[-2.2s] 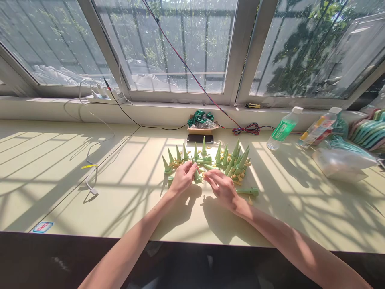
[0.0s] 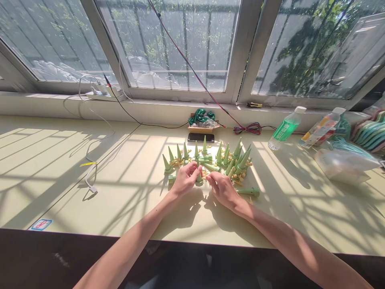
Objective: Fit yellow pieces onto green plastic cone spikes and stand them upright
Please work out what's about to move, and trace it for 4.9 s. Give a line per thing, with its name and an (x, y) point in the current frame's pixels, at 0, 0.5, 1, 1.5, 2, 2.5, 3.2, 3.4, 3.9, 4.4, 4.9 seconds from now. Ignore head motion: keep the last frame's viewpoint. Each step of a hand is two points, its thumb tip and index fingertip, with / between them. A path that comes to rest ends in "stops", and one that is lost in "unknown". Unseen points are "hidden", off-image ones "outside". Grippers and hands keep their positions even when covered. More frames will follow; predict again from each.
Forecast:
green plastic cone spike: (199, 174) (197, 175) (200, 175) (203, 176) (202, 176) (205, 175) (208, 181) (209, 178) (206, 174) stops
small yellow plastic valve piece: (205, 177) (203, 178) (205, 178) (207, 176) (207, 176) (211, 176) (212, 173) (214, 174) (213, 174) (213, 177) (214, 174)
left hand: (204, 166)/(199, 175) (201, 163)/(198, 173) (205, 169)/(200, 177) (206, 172)/(200, 179) (207, 169)/(200, 177) (202, 165)/(202, 168) (210, 177)/(208, 172) (210, 179)/(211, 173) (201, 164)/(204, 186) (210, 177)/(209, 181) (210, 177)/(213, 170)
right hand: (208, 176)/(211, 186) (204, 180)/(202, 178) (207, 177)/(210, 185) (209, 175)/(214, 186) (208, 175)/(213, 186) (212, 171)/(214, 184) (214, 172)/(215, 183) (216, 171)/(217, 183) (215, 174)/(214, 182) (214, 173)/(216, 184) (217, 172)/(215, 181)

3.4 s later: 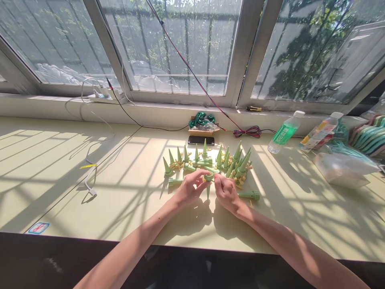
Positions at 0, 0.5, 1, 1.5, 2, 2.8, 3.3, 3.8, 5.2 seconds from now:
green plastic cone spike: (209, 181) (206, 177) (208, 174) (209, 176) (206, 186) (211, 173) (207, 177) (209, 176) (210, 174)
left hand: (210, 182)/(211, 176) (201, 167)/(204, 190) (210, 180)/(209, 184) (210, 180)/(213, 173) (208, 173)/(207, 186) (210, 175)/(206, 179) (208, 175)/(208, 186) (212, 184)/(213, 181) (212, 180)/(210, 176)
right hand: (216, 175)/(217, 187) (215, 177)/(214, 186) (214, 176)/(216, 188) (217, 175)/(215, 184) (213, 178)/(213, 188) (219, 173)/(219, 185) (214, 177)/(217, 188) (216, 174)/(211, 182) (218, 174)/(217, 185)

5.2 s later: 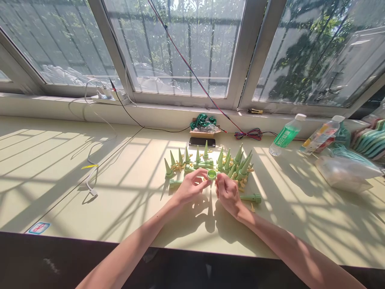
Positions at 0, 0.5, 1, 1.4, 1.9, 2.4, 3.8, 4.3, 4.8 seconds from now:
green plastic cone spike: (212, 176) (207, 182) (209, 180) (211, 177) (211, 184) (212, 179) stops
left hand: (213, 182)/(211, 178) (208, 174)/(207, 190) (214, 187)/(211, 186) (205, 170)/(208, 178) (211, 178)/(206, 190) (213, 185)/(215, 177) (209, 179)/(210, 187) (213, 186)/(212, 187) (213, 188)/(216, 185)
right hand: (219, 176)/(219, 188) (214, 180)/(216, 191) (215, 177)/(217, 189) (218, 175)/(219, 187) (215, 178)/(216, 188) (218, 176)/(218, 189) (214, 182)/(219, 191) (215, 179)/(222, 191) (216, 178)/(220, 191)

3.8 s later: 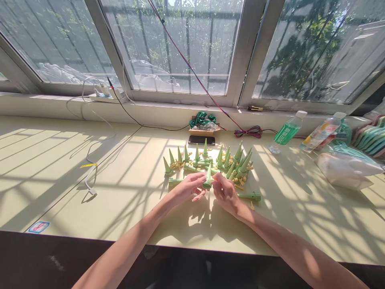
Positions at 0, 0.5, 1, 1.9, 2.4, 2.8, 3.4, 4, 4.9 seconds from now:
left hand: (208, 178)/(209, 185) (212, 184)/(212, 185) (212, 186)/(215, 183) (213, 181)/(209, 187) (213, 184)/(214, 179) (208, 171)/(208, 189) (208, 176)/(209, 184) (211, 182)/(211, 182) (209, 177)/(210, 176)
right hand: (213, 180)/(218, 189) (214, 178)/(221, 189) (215, 177)/(219, 189) (216, 176)/(221, 188) (218, 174)/(220, 190) (216, 177)/(218, 189) (212, 179)/(218, 189) (211, 178)/(217, 190) (206, 179)/(213, 188)

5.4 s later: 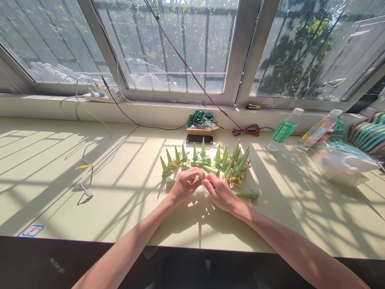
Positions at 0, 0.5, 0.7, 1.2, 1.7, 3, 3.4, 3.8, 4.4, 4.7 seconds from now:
green plastic cone spike: (198, 176) (194, 172) (190, 167) (193, 169) (195, 174) stops
small yellow plastic cap piece: hidden hidden (199, 182) (199, 181) (202, 182) (204, 180) (204, 178) (205, 177) (207, 174) (210, 172)
left hand: (206, 179)/(206, 180) (203, 174)/(201, 175) (198, 167)/(195, 172) (199, 167)/(195, 175) (200, 169)/(198, 174) (204, 171)/(200, 167) (202, 171)/(194, 164) (205, 173)/(197, 166) stops
right hand: (204, 181)/(206, 186) (202, 182)/(202, 178) (203, 182)/(201, 181) (204, 189)/(199, 191) (206, 187)/(203, 188) (204, 184)/(207, 189) (206, 180)/(205, 181) (207, 180)/(204, 179) (210, 177)/(205, 177) (213, 175)/(209, 173)

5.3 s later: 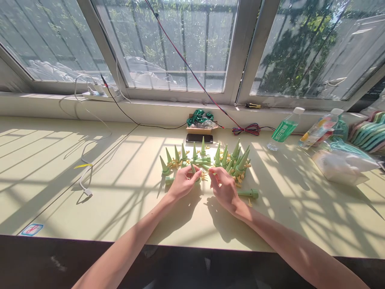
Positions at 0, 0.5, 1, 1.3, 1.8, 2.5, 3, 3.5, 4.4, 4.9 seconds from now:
small yellow plastic cap piece: (209, 170) (209, 172) (209, 172) (208, 172) (206, 174) (205, 176) stops
right hand: (212, 174)/(208, 173) (210, 176)/(206, 174) (210, 176)/(206, 174) (210, 176)/(206, 175) (209, 178)/(205, 177) (207, 179)/(203, 178) (206, 179)/(203, 178) (206, 178)/(204, 182) (205, 178)/(206, 185) (205, 179)/(207, 186)

